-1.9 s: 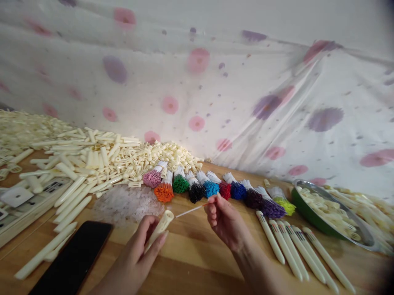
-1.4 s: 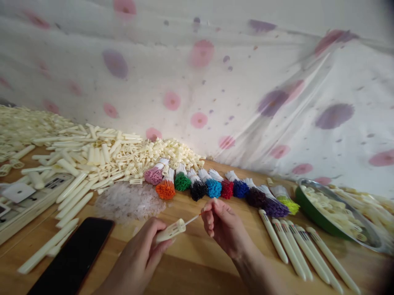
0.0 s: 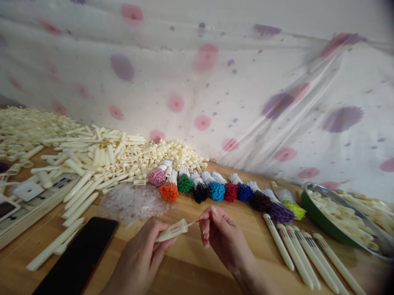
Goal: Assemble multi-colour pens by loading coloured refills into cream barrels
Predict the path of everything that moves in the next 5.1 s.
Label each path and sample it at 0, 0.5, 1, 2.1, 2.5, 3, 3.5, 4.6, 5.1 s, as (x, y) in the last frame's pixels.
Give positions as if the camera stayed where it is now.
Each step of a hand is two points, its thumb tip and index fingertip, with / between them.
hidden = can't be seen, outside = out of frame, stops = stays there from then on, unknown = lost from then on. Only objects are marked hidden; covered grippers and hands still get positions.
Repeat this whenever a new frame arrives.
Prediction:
cream slotted pen barrel: (171, 232) (173, 235) (173, 234) (176, 251) (176, 246) (174, 241) (176, 248) (180, 255) (183, 254)
orange-tipped refill: (190, 224) (182, 231) (183, 231) (185, 250) (182, 245) (180, 241) (180, 245) (188, 254) (187, 254)
left hand: (167, 237)/(171, 236) (169, 240)/(174, 240) (170, 240)/(174, 238) (176, 253)/(179, 252) (172, 248)/(177, 245) (166, 245)/(174, 239) (179, 254)/(179, 252) (179, 257)/(186, 248) (178, 259)/(186, 251)
right hand: (210, 209)/(202, 218) (196, 220)/(192, 229) (193, 218)/(191, 234) (200, 246)/(190, 254) (195, 243)/(190, 253) (191, 249)/(184, 251) (201, 241)/(195, 242) (202, 250)/(196, 259) (206, 256)/(191, 263)

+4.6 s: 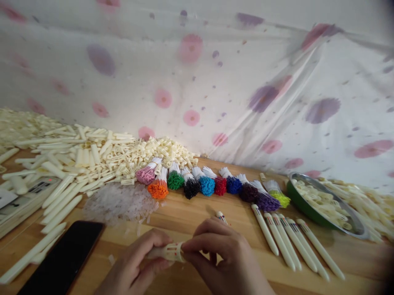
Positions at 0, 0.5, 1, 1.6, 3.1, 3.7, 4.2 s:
cream slotted pen barrel: (166, 252) (168, 252) (168, 249) (168, 246) (162, 239) (161, 240) (161, 248)
orange-tipped refill: (172, 252) (169, 252) (170, 248) (170, 247) (162, 240) (163, 241) (167, 246)
left hand: (165, 255)/(172, 245) (163, 257)/(171, 248) (164, 254)/(170, 249) (157, 252)/(168, 244) (145, 239)/(158, 241) (150, 243)/(158, 244) (162, 255)/(160, 257)
right hand: (185, 246)/(179, 256) (189, 252)/(171, 261) (185, 244)/(179, 260) (183, 241)/(179, 252) (170, 240)/(172, 250) (177, 252)/(169, 249) (181, 239)/(176, 239)

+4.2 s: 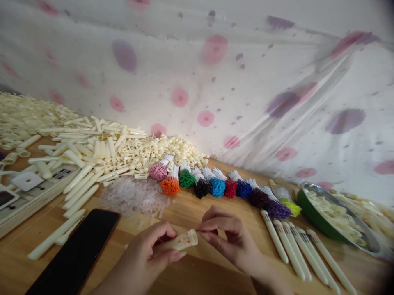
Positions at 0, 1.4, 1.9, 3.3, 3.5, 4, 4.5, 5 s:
cream slotted pen barrel: (177, 243) (182, 243) (181, 245) (180, 235) (178, 235) (176, 235) stops
left hand: (178, 249)/(176, 250) (175, 246)/(181, 243) (178, 252)/(182, 247) (163, 235)/(177, 232) (165, 237)/(175, 233) (162, 236)/(174, 234) (165, 238)/(175, 236) (170, 242)/(176, 237)
right hand: (201, 235)/(195, 235) (199, 238)/(195, 254) (200, 242)/(195, 251) (188, 238)/(185, 243) (188, 236)/(185, 243) (192, 232)/(185, 242) (194, 237)/(188, 247) (195, 240)/(187, 240)

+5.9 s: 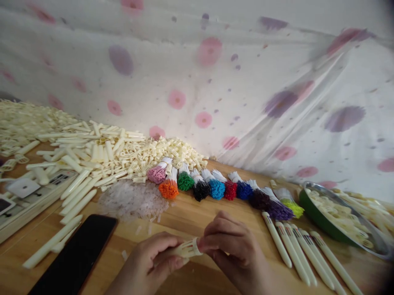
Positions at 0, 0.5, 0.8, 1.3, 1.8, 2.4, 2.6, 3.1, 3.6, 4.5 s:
cream slotted pen barrel: (183, 250) (179, 249) (176, 246) (182, 246) (187, 246) (183, 222) (180, 216) (167, 228) (169, 232) (173, 239)
orange-tipped refill: (188, 247) (184, 245) (183, 244) (187, 244) (191, 244) (187, 224) (186, 219) (178, 229) (186, 229) (179, 236)
left hand: (182, 253)/(189, 247) (179, 255)/(178, 256) (175, 249)/(174, 251) unknown
right hand: (204, 241)/(198, 252) (198, 236)/(192, 242) (198, 232)/(192, 236) (284, 234)/(293, 255) (282, 235)/(273, 235) (211, 215)/(207, 215) (215, 206)/(211, 208) (194, 178)/(192, 177) (195, 221)/(191, 225) (188, 226)/(185, 236)

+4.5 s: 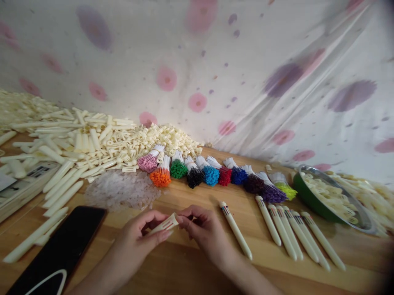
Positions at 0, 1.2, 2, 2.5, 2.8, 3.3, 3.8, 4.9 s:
cream slotted pen barrel: (162, 227) (155, 219) (154, 226) (160, 239) (162, 241) (164, 243) (166, 242) (149, 214)
orange-tipped refill: (168, 225) (160, 217) (161, 227) (167, 240) (169, 242) (170, 245) (168, 242) (153, 212)
blue tweezers: hidden (177, 206) (208, 215) (217, 238) (211, 238) (208, 240) (205, 239) (198, 206)
left hand: (167, 229)/(171, 224) (161, 219)/(164, 211) (156, 230)/(163, 217) (161, 244)/(170, 234) (162, 245)/(173, 238) (164, 247)/(175, 240) (165, 248)/(178, 238) (157, 214)/(157, 211)
right hand: (176, 215)/(175, 223) (189, 210)/(181, 207) (211, 216)/(209, 220) (226, 242)/(209, 234) (218, 240)/(204, 237) (212, 244)/(198, 237) (213, 241)/(202, 243) (199, 208)/(202, 211)

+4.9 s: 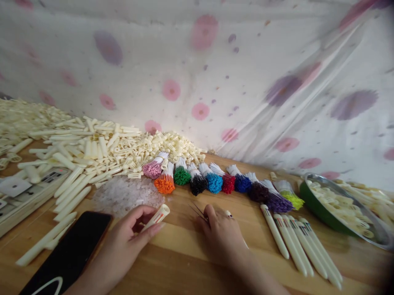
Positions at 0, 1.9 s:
cream slotted pen barrel: (154, 221) (162, 223)
orange-tipped refill: (158, 219) (166, 221)
left hand: (162, 221)/(161, 218) (171, 227)/(170, 221)

